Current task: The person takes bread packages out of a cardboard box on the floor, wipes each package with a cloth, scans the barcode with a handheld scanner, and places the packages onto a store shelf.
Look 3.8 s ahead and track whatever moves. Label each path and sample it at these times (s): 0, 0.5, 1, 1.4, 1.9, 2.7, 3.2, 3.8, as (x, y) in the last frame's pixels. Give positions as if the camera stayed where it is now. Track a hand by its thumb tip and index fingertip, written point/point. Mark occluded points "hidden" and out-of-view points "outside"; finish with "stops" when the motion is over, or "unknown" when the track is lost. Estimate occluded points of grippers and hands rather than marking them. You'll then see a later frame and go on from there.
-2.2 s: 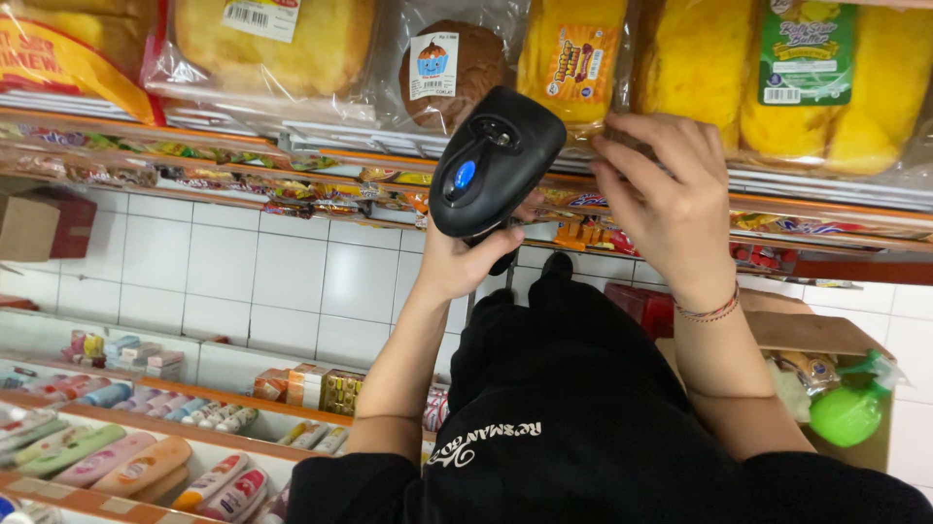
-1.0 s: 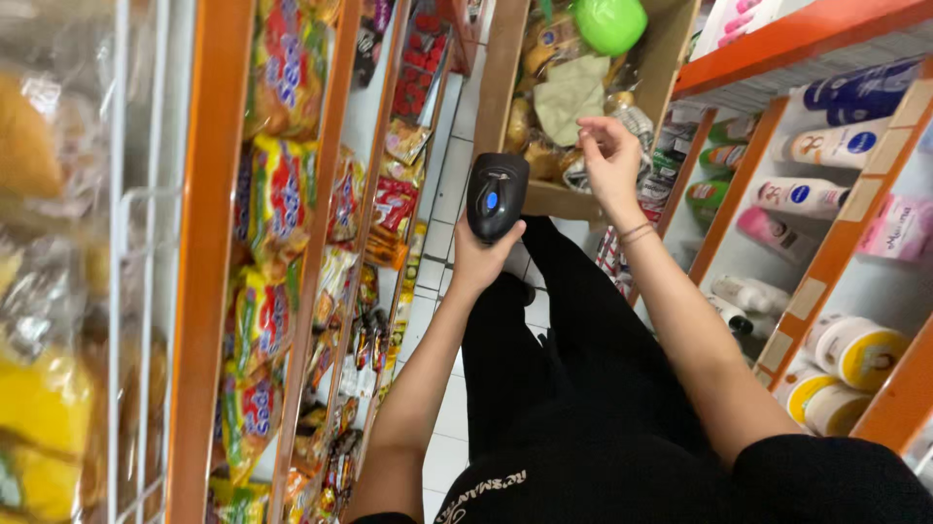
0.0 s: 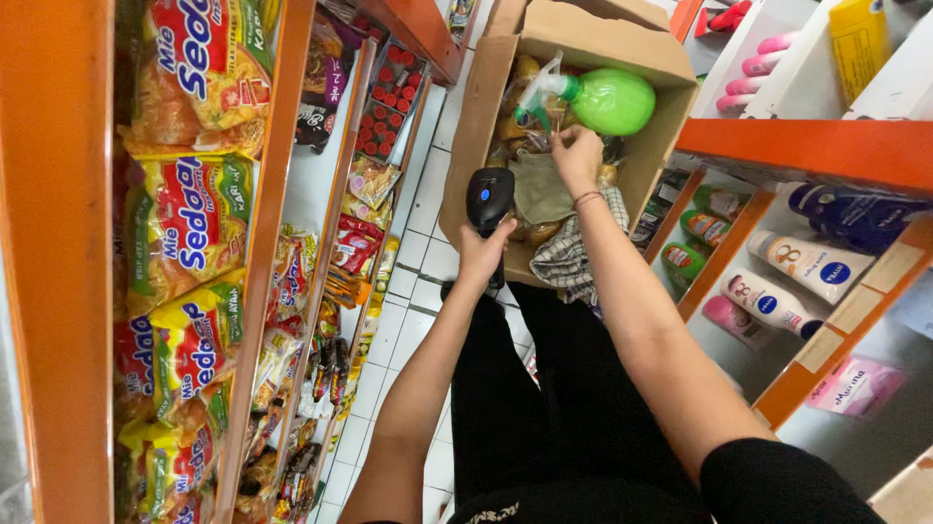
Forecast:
black handheld barcode scanner: (490, 202) (495, 200) (503, 197) (486, 205) (400, 281) outside outside outside
chocolate swirl bread in clear wrapper: (528, 128) (548, 160) (547, 185) (536, 201) (485, 279) (280, 510) outside outside
left hand: (513, 220)/(508, 226) (515, 218)/(512, 193) (515, 209)/(526, 176) (498, 226)/(514, 185) (438, 318)/(426, 282) outside outside outside
right hand: (551, 135)/(561, 139) (570, 163)/(567, 166) (551, 193)/(554, 185) (576, 174)/(574, 172) (536, 244)/(504, 216) (350, 418)/(323, 382) outside outside

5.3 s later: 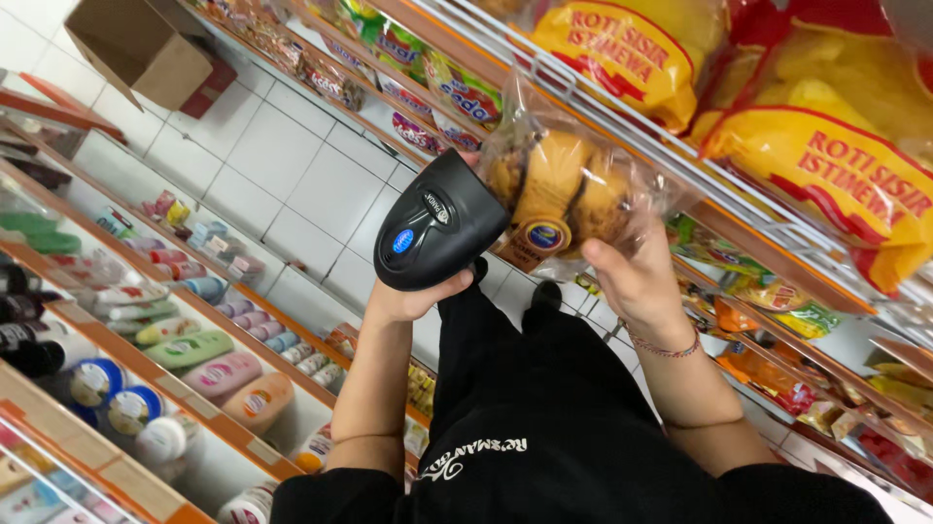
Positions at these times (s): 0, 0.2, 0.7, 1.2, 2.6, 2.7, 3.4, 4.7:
black handheld barcode scanner: (439, 223) (388, 165) (317, 48) (339, 17) (389, 21) (377, 44) (599, 274) outside
chocolate swirl bread in clear wrapper: (566, 189) (515, 138) (399, 110) (439, 50) outside outside outside hidden
left hand: (474, 278)/(459, 185) (411, 226)/(403, 161) (311, 105)/(334, 24) (333, 83)/(346, 16) (392, 43)/outside (391, 60)/outside (578, 299)/(621, 274) outside
right hand: (584, 244)/(600, 159) (560, 159)/(560, 107) (529, 88)/(473, 92) (544, 23)/outside (500, 11)/outside (502, 14)/outside (694, 306)/(738, 300) outside

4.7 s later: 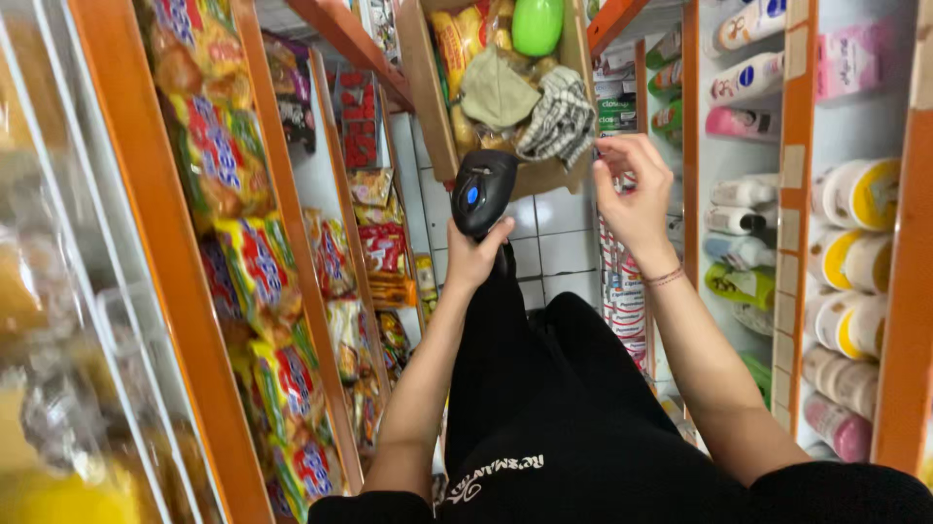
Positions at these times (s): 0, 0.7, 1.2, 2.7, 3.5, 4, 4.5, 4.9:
black handheld barcode scanner: (483, 194) (484, 77) hidden (455, 94) stops
square yellow bread in clear wrapper: hidden hidden hidden (621, 86) outside (666, 9) outside outside
pale green cloth: (496, 90) (496, 90) (496, 90) (507, 52) (683, 51) (578, 21) (642, 1) (585, 101)
left hand: (510, 223)/(503, 220) (496, 83)/(463, 62) (492, 60)/(491, 63) (487, 54)/(486, 49) (636, 89)/outside (592, 57)/outside (659, 77)/outside (584, 160)/(594, 107)
right hand: (599, 161)/(599, 143) (542, 61)/(541, 49) (558, 74)/(557, 62) (634, 80)/(630, 67) (710, 1)/outside outside outside outside

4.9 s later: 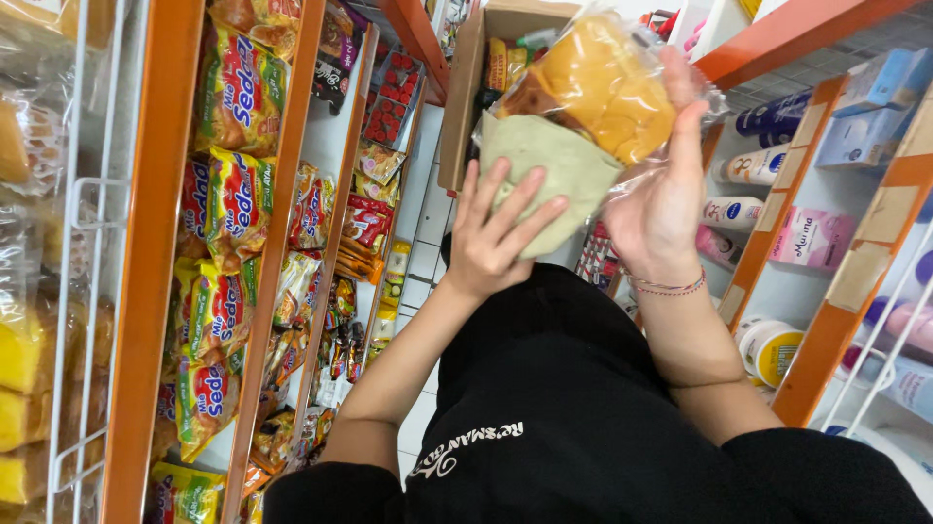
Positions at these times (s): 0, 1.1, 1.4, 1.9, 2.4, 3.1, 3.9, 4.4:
square yellow bread in clear wrapper: (598, 95) (567, 50) (655, 100) (622, 184) (659, 220) (675, 171) (682, 149) (627, 138)
pale green cloth: (551, 178) (579, 121) (579, 98) (541, 83) (525, 109) stops
checkered cloth: (549, 193) (549, 193) (549, 193) (549, 193) (549, 193) (627, 164) (525, 170) (574, 164)
left hand: (534, 223)/(552, 186) (575, 187)/(582, 132) (591, 172)/(600, 110) (528, 81)/(537, 81) (562, 174)/(566, 130) (615, 226)/(655, 146) (520, 191)/(527, 164) (593, 218)/(552, 153)
right hand: (709, 103)/(666, 49) (649, 113)/(613, 77) (660, 122)/(629, 87) (688, 178)/(653, 152) (721, 225)/(690, 207) (674, 189)/(669, 152) (771, 175)/(706, 119) (638, 170)/(669, 117)

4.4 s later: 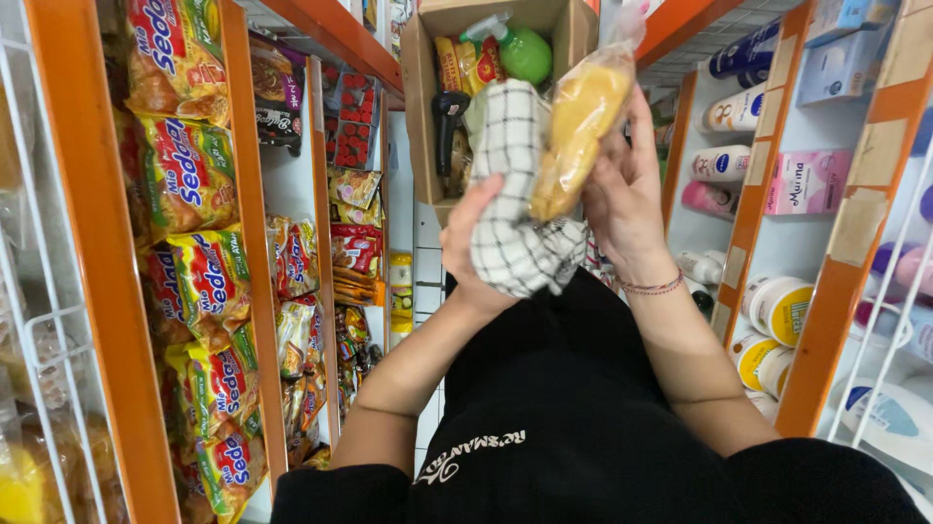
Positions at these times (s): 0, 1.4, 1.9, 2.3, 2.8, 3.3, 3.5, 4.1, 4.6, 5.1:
black handheld barcode scanner: (448, 119) (448, 119) (447, 105) (457, 107) (443, 117) (433, 152) (462, 173) (411, 155) (386, 231) (330, 198)
square yellow bread in clear wrapper: (582, 131) (610, 194) (618, 179) (600, 168) (583, 126) (569, 112) (580, 99) (536, 143) (494, 141) (486, 142)
checkered cloth: (518, 189) (537, 120) (535, 145) stops
left hand: (559, 229)/(497, 176) (548, 94)/(519, 77) (467, 139)/(434, 117) (471, 139)/(443, 117) (481, 151)/(468, 127) (506, 186)/(478, 157) (518, 203)/(503, 189) (481, 192)/(449, 158) (453, 219)/(424, 206) (416, 196)/(395, 196)
right hand: (596, 168)/(624, 96) (675, 192)/(623, 159) (688, 154)/(642, 136) (663, 142)/(615, 128) (647, 123)/(597, 87) (673, 143)/(596, 86) (637, 132)/(589, 80) (659, 76)/(543, 87) (549, 141)/(509, 122) (538, 145)/(504, 125)

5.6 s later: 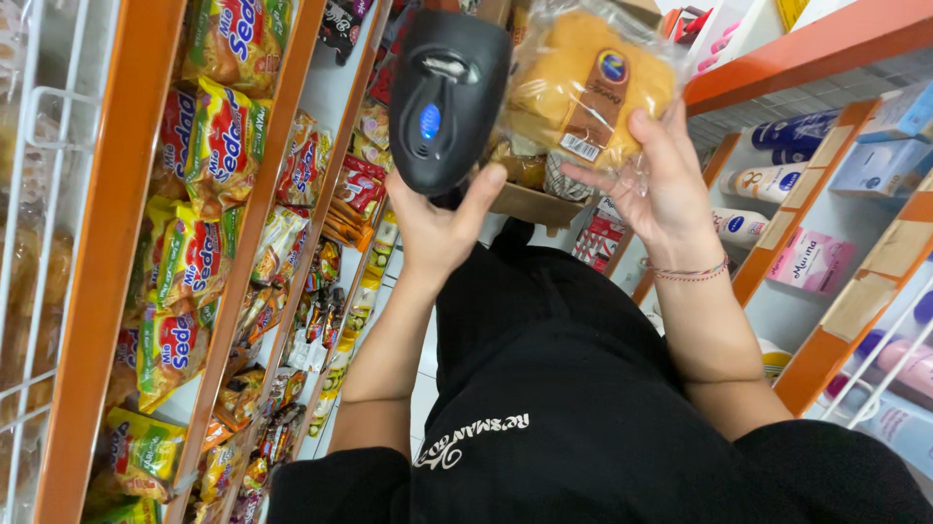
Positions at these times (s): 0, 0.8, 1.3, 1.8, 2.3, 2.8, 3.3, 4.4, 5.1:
black handheld barcode scanner: (446, 102) (523, 214) (347, 244) (210, 473) outside outside outside outside outside
square yellow bread in clear wrapper: (590, 87) (598, 62) (438, 177) (212, 395) outside outside outside outside outside
left hand: (505, 165)/(477, 153) (544, 254)/(516, 209) (401, 283)/(380, 252) (267, 483)/(235, 470) outside outside outside outside outside
right hand: (640, 116)/(644, 67) (625, 101)/(663, 36) (462, 233)/(476, 103) (251, 435)/(212, 350) outside outside outside/(68, 521) outside outside

